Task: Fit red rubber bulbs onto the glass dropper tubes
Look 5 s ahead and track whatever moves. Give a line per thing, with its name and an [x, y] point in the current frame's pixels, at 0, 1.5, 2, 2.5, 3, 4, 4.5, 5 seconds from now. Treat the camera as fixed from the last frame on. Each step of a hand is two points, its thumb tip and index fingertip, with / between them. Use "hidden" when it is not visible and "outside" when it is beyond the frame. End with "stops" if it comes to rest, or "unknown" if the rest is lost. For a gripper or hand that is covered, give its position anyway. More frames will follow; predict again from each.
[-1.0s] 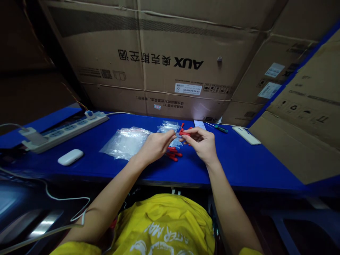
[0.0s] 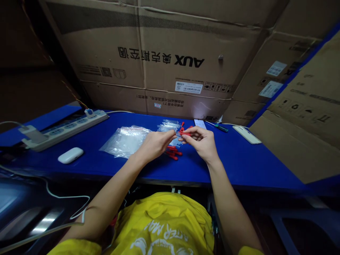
red rubber bulb: [185, 133] [183, 137] [183, 138] [182, 133] [190, 129] [190, 121] [169, 128] [170, 129]
left hand: [175, 137]/[171, 142] [177, 140]/[171, 145] [178, 141]/[174, 146] [177, 138]/[174, 144] [182, 136]/[178, 147] [183, 134]/[180, 145] [169, 123]/[171, 127] [170, 126]/[172, 128]
right hand: [181, 136]/[184, 134] [181, 139]/[182, 137] [181, 139]/[182, 137] [183, 139]/[183, 128] [194, 123]/[186, 127] [183, 128]/[177, 135] [178, 135]/[175, 139] [180, 136]/[178, 143]

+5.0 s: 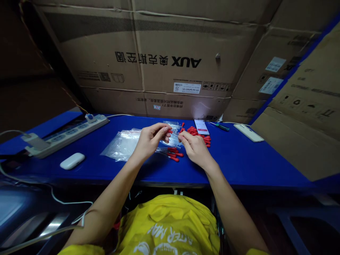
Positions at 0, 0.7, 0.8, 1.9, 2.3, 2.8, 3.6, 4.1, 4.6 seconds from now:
red rubber bulb: [169, 131] [168, 129] [168, 128] [164, 125] [162, 124] [162, 124] [168, 123] [166, 126] [165, 126]
clear glass dropper tube: [178, 136] [178, 135] [177, 134] [172, 135] [170, 135] [169, 137] [176, 133] [174, 135] [173, 134]
left hand: [170, 128]/[172, 130] [168, 124]/[168, 124] [168, 124]/[168, 121] [161, 119]/[167, 121] [164, 121]/[165, 127] [163, 122]/[167, 135] [164, 122]/[168, 118] [163, 121]/[168, 123] [162, 122]/[167, 125]
right hand: [179, 137]/[178, 144] [178, 135]/[175, 141] [179, 135]/[175, 140] [173, 136]/[173, 146] [171, 135]/[171, 146] [170, 134]/[173, 147] [177, 135]/[173, 138] [174, 136]/[172, 139] [174, 136]/[171, 139]

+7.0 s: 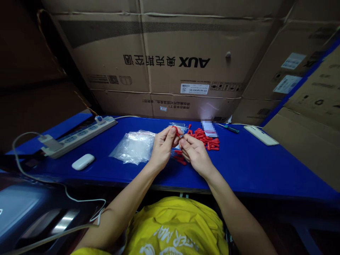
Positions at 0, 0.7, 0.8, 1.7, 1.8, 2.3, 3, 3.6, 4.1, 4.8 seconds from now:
red rubber bulb: [176, 131] [178, 129] [178, 129] [178, 134] [178, 135] [177, 136] [177, 136] [179, 141] stops
clear glass dropper tube: [181, 140] [184, 140] [185, 139] [186, 138] [186, 139] [185, 140] [185, 140] [186, 144] stops
left hand: [177, 128]/[180, 136] [183, 133]/[188, 142] [184, 133]/[188, 135] [178, 135]/[176, 132] [178, 135]/[176, 133] [178, 135]/[176, 136] [177, 135]/[175, 135] [181, 142]/[177, 140] [182, 143]/[177, 141] [188, 147]/[183, 144]
right hand: [180, 139]/[180, 148] [182, 138]/[183, 148] [182, 139]/[183, 147] [187, 139]/[184, 145] [187, 139]/[184, 146] [186, 141]/[184, 147] [185, 141]/[183, 147] [186, 144]/[188, 151] [185, 144]/[187, 154] [185, 143]/[189, 154]

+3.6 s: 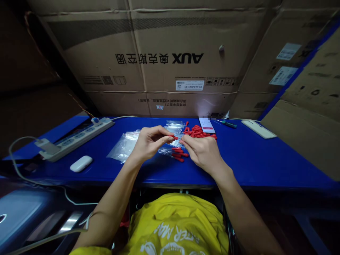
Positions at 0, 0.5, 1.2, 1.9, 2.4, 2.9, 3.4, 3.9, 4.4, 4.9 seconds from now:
red rubber bulb: [174, 138] [175, 139] [173, 137] [173, 130] [173, 128] [180, 144] [178, 148] [178, 148] hidden hidden
clear glass dropper tube: [182, 141] [182, 142] [181, 143] [180, 141] [171, 146] [170, 145] [169, 149] hidden hidden hidden
left hand: [176, 139]/[172, 137] [176, 140]/[172, 138] [183, 144]/[178, 141] [174, 132]/[178, 129] [175, 129]/[175, 137] [173, 144]/[175, 145] [171, 147]/[172, 149] [170, 145]/[171, 148] [170, 145]/[172, 148] [174, 138]/[176, 132]
right hand: [181, 141]/[184, 147] [180, 141]/[183, 151] [179, 139]/[184, 151] [181, 136]/[183, 147] [179, 136]/[177, 144] [184, 147]/[182, 146] [185, 149]/[182, 146] [188, 146]/[186, 149] [191, 142]/[189, 141] [190, 135]/[190, 135]

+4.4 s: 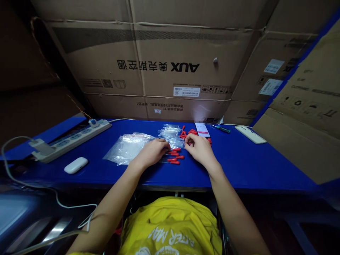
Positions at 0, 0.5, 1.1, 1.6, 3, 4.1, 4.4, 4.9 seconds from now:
red rubber bulb: hidden hidden [208, 145] [210, 143] [188, 140] [181, 137] [180, 137] [177, 137]
left hand: [166, 149]/[169, 151] [171, 142]/[173, 136] [172, 142]/[174, 143] [174, 143]/[176, 144] [174, 142]/[173, 146] [174, 139]/[176, 139] [175, 139]/[177, 140] [174, 140]/[175, 143]
right hand: [187, 145]/[185, 145] [186, 139]/[186, 139] [207, 149]/[206, 147] [212, 150]/[208, 147] [187, 143]/[186, 140] [179, 139]/[179, 137] stops

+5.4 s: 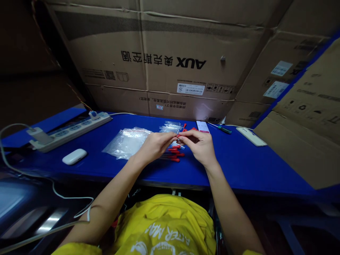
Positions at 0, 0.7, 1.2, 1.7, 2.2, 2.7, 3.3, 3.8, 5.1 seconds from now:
red rubber bulb: [180, 135] [187, 132] [188, 133] [188, 134] [189, 133] [189, 135] [188, 137] [188, 139] [188, 141]
clear glass dropper tube: [173, 136] [176, 133] [178, 136] [179, 137] [178, 135] [178, 137] [178, 139] [179, 140] [179, 141]
left hand: [175, 139]/[176, 141] [173, 134]/[165, 145] [177, 138]/[170, 147] [178, 138]/[170, 147] [177, 137]/[168, 145] [177, 138]/[167, 146] [178, 139]/[168, 147] [179, 140]/[168, 148] [180, 143]/[169, 150]
right hand: [179, 137]/[178, 136] [188, 129]/[187, 130] [192, 127]/[184, 133] [190, 127]/[182, 133] [190, 132]/[191, 130] [188, 136]/[189, 133] [188, 137]/[190, 135] [186, 140]/[188, 138] [186, 144]/[186, 141]

